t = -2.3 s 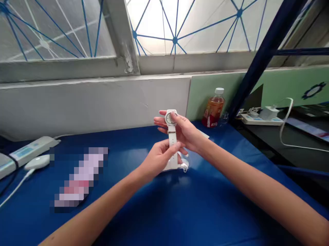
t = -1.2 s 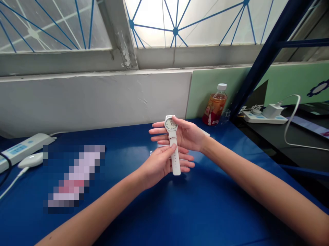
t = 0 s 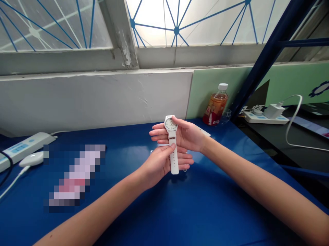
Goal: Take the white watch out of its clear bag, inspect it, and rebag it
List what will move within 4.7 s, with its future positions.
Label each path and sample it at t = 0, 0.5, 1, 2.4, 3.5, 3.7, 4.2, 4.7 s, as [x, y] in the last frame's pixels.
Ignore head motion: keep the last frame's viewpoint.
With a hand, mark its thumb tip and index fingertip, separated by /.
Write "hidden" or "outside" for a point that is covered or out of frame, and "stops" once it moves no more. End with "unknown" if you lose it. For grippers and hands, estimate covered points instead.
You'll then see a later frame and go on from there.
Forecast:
right hand: [170, 118]/[154, 129] [171, 117]/[155, 128] [172, 117]/[155, 126] [173, 115]/[158, 124] [175, 119]/[157, 124] [173, 118]/[162, 121] [168, 125]/[156, 128] [169, 120]/[159, 122]

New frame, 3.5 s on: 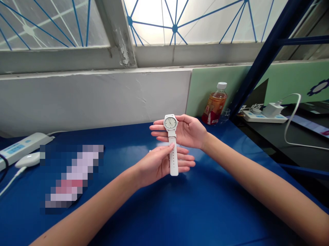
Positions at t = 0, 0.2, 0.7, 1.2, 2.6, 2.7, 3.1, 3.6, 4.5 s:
left hand: [176, 144]/[188, 153] [176, 141]/[183, 147] [177, 140]/[181, 148] [182, 145]/[188, 154] [181, 150]/[189, 152] [179, 148]/[189, 151] [179, 149]/[189, 153] stops
right hand: [173, 118]/[155, 124] [171, 118]/[160, 120] [166, 124]/[154, 127] [168, 120]/[157, 121] [167, 126]/[158, 127] [167, 125]/[158, 126] [170, 117]/[156, 128] [174, 113]/[156, 125] [174, 120]/[157, 124]

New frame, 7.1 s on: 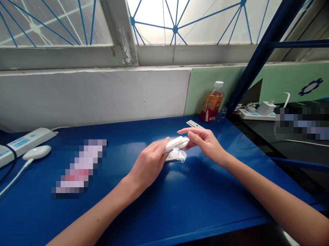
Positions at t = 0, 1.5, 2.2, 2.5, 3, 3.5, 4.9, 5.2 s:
white wristwatch: [176, 143] [180, 147] [176, 148] [176, 149] [175, 149] stops
left hand: [168, 150]/[171, 140] [172, 158]/[173, 146] stops
right hand: [187, 133]/[178, 134] [188, 150]/[182, 147] [181, 154]/[179, 153] [183, 152]/[180, 150] [188, 149]/[179, 147] [186, 152]/[176, 142] [182, 154]/[177, 152] [182, 158]/[178, 156]

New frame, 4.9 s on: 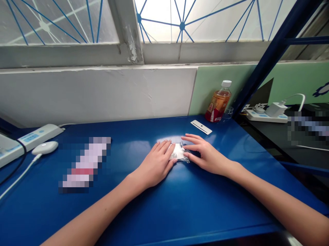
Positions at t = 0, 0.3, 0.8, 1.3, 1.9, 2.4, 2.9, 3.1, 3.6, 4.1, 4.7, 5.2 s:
white wristwatch: [177, 150] [177, 150] [177, 150] [177, 150] [177, 150] [177, 150] [180, 153] [180, 151] [185, 143] [180, 159] [177, 155] [179, 154]
clear plastic bag with white insert: [177, 152] [177, 153] [177, 153] [177, 153] [177, 153] [178, 154] [180, 155] [180, 152] [184, 145] [181, 164] [178, 159] [180, 158]
left hand: [177, 160]/[177, 147] [176, 160]/[176, 146] [176, 160]/[177, 147] [176, 160]/[177, 147] [177, 160]/[176, 147] [176, 160]/[176, 147] [179, 162]/[181, 148] [178, 159]/[180, 144] [171, 150]/[169, 131] [185, 178]/[181, 145] [179, 179]/[175, 142] [177, 176]/[173, 142]
right hand: [186, 154]/[181, 152] [185, 159]/[182, 156] [185, 156]/[180, 154] [181, 157]/[176, 152] [183, 160]/[176, 150] [178, 171]/[177, 148] [190, 151]/[180, 147] [191, 147]/[183, 146] [195, 133]/[192, 138] [186, 148]/[180, 146] [187, 174]/[179, 143] [190, 175]/[181, 140]

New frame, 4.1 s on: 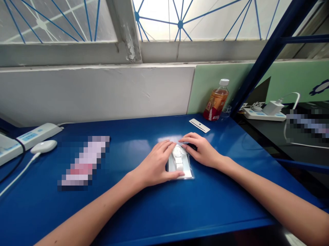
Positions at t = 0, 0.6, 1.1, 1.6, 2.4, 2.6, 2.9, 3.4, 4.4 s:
white wristwatch: [178, 157] [175, 153] [177, 152] [178, 152] [179, 150] [177, 147] [174, 147] [176, 150] [177, 149]
clear plastic bag with white insert: [179, 161] [176, 157] [178, 156] [178, 155] [179, 152] [177, 149] [172, 147] [173, 150] [175, 150]
left hand: [183, 176]/[179, 143] [177, 177]/[174, 141] [175, 174]/[172, 140] [176, 173]/[171, 139] [175, 167]/[169, 139] [171, 159]/[169, 137] [171, 156]/[167, 141] [170, 159]/[168, 140] [168, 164]/[164, 138]
right hand: [184, 146]/[178, 144] [185, 171]/[177, 141] [187, 172]/[179, 138] [190, 171]/[180, 136] [189, 168]/[181, 135] [187, 157]/[181, 136] [187, 154]/[181, 144] [188, 158]/[180, 138] [187, 156]/[180, 137]

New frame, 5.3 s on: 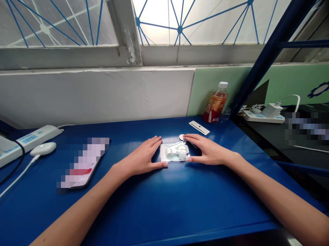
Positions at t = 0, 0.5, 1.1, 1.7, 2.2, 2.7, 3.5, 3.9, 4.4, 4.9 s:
left hand: [168, 166]/[165, 141] [170, 163]/[170, 144] [165, 147]/[166, 134] [169, 168]/[165, 142] [166, 169]/[161, 138] [175, 159]/[173, 141] [171, 158]/[171, 144] [175, 163]/[171, 142] [175, 162]/[173, 147] [173, 160]/[170, 142]
right hand: [189, 161]/[182, 138] [190, 168]/[181, 138] [188, 145]/[185, 137] [186, 161]/[180, 142] [190, 165]/[182, 137] [182, 156]/[178, 138] [191, 147]/[179, 143] [186, 154]/[179, 148] [184, 156]/[179, 151] [190, 153]/[186, 145]

